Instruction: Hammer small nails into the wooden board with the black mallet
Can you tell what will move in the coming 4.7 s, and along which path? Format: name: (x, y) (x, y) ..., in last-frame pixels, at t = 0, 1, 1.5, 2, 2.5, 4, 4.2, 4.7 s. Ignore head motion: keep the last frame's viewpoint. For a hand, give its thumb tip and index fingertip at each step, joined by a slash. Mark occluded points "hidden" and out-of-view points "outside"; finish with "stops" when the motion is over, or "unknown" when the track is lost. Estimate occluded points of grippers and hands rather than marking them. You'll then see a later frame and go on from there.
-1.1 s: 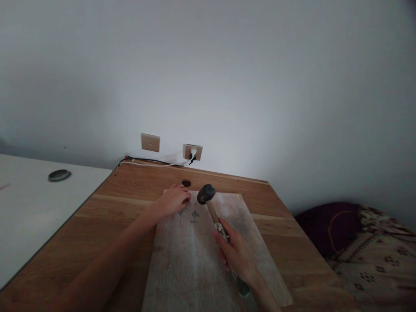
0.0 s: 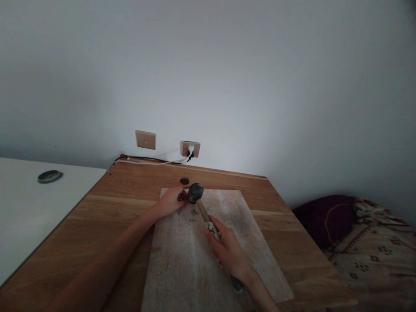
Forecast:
black mallet with wooden handle: (209, 224) (222, 227) (222, 227) (215, 224) (216, 223) (229, 222) (229, 222) (222, 225)
left hand: (185, 202)/(191, 192) (193, 198)/(198, 196) (194, 200)/(196, 202) (192, 201)/(198, 194) (191, 201)/(199, 190) (199, 198)/(202, 199) (200, 199)/(203, 199) (199, 199)/(204, 193)
right hand: (205, 230)/(202, 219) (219, 231)/(218, 220) (219, 231)/(216, 220) (212, 229)/(208, 219) (215, 232)/(210, 220) (226, 225)/(222, 223) (225, 225)/(222, 224) (219, 231)/(216, 230)

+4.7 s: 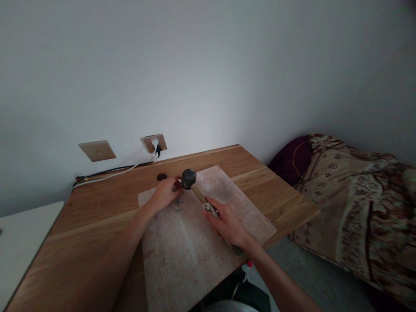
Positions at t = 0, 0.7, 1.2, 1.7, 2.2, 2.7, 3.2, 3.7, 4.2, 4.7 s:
black mallet with wooden handle: (205, 205) (204, 204) (209, 201) (212, 199) (215, 198) (213, 200) (210, 203) (219, 198) (223, 196) (222, 197)
left hand: (181, 190)/(184, 182) (180, 190)/(184, 180) (181, 197)/(179, 193) (183, 194)/(187, 194) (189, 185)/(192, 185) (188, 186)/(193, 181) (188, 189)/(190, 178) (187, 200)/(187, 198) (194, 182)/(196, 183) (196, 184)/(199, 186)
right hand: (204, 211)/(202, 211) (202, 211)/(200, 213) (207, 208)/(203, 202) (209, 204)/(208, 206) (211, 201)/(213, 205) (210, 205)/(208, 204) (207, 209)/(204, 204) (215, 203)/(213, 203) (218, 198)/(221, 205) (218, 200)/(219, 204)

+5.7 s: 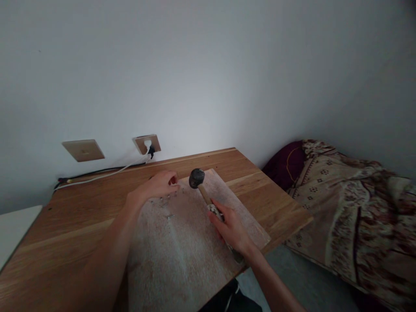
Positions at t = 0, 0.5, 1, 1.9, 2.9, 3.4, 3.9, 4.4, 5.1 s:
black mallet with wooden handle: (211, 206) (216, 204) (217, 203) (225, 201) (222, 200) (220, 201) (224, 201) stops
left hand: (177, 187)/(177, 185) (161, 204)/(161, 205) (159, 208)/(164, 203) (191, 189)/(195, 190) (196, 186)/(202, 188) (196, 186)/(201, 187) (202, 189)/(206, 187) (198, 184)/(203, 184) (195, 187)/(199, 188)
right hand: (208, 211)/(204, 205) (211, 206)/(213, 212) (212, 204)/(216, 213) (222, 197)/(221, 210) (219, 198)/(219, 210) (216, 199)/(217, 210) (221, 199)/(221, 212) stops

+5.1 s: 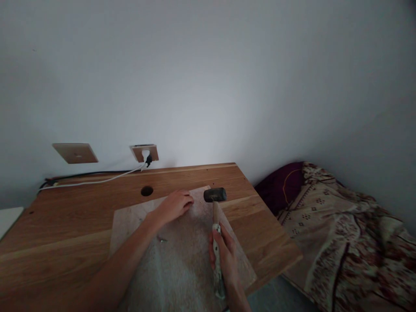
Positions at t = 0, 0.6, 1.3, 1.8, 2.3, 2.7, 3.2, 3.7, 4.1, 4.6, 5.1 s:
black mallet with wooden handle: (216, 230) (212, 230) (214, 235) (209, 235) (223, 235) (226, 235) (222, 234) (218, 234) stops
left hand: (189, 204)/(192, 207) (190, 203)/(197, 198) (190, 203)/(196, 196) (176, 215)/(180, 209) (177, 227)/(182, 228) (198, 201)/(199, 204) (199, 202)/(203, 205) (199, 202)/(206, 190) (196, 203)/(206, 191) stops
right hand: (213, 228)/(211, 238) (207, 230)/(208, 240) (208, 236)/(207, 230) (205, 238)/(204, 228) (218, 235)/(216, 227) (223, 235)/(221, 223) unknown

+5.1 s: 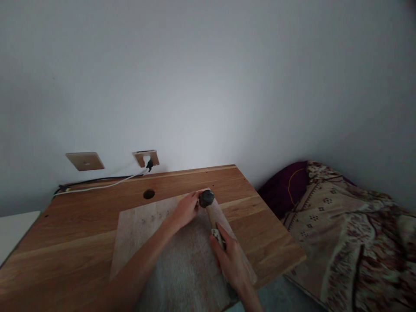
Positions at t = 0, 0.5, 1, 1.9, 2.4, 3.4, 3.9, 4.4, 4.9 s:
black mallet with wooden handle: (215, 234) (199, 250) (183, 242) stops
wooden board: (178, 252) (178, 252) (188, 243) (213, 234) (171, 248) (166, 246) stops
left hand: (194, 205)/(204, 194) (170, 259)/(178, 248) (141, 287)/(150, 260) (173, 274)/(176, 257) (127, 232)/(131, 221) (144, 210)/(148, 212) (146, 203)/(145, 209) (149, 212)/(150, 213) (146, 204)/(149, 208)
right hand: (211, 235)/(209, 228) (195, 254)/(193, 253) (234, 248)/(230, 240) (273, 253)/(257, 239) (211, 207)/(208, 205) (181, 201)/(181, 205) (172, 203)/(173, 208) (164, 204)/(164, 210) (167, 205)/(164, 211)

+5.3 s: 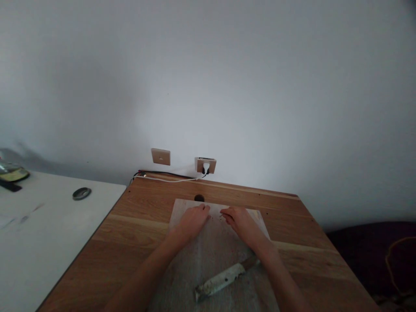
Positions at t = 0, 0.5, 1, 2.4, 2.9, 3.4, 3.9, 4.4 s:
black mallet with wooden handle: (238, 270) (238, 270) (238, 270) (238, 270) (238, 270) (238, 270) (238, 270) (280, 302)
wooden board: (215, 258) (215, 258) (215, 258) (189, 252) (164, 241) (173, 243) (228, 271) (228, 271)
bunch of small nails: hidden (210, 216) (223, 235) (152, 226) stops
left hand: (207, 217)/(209, 216) (213, 204)/(212, 211) (223, 216)/(222, 223) (145, 268)/(150, 255) (110, 253)/(110, 237) (123, 250)/(122, 239) (190, 260)/(197, 250) (228, 244)/(236, 244)
right hand: (225, 214)/(219, 217) (225, 217)/(213, 218) (226, 226)/(217, 219) (244, 272)/(248, 256) (207, 269)/(208, 254) (220, 269)/(220, 256) (257, 292)/(252, 267) (268, 306)/(268, 300)

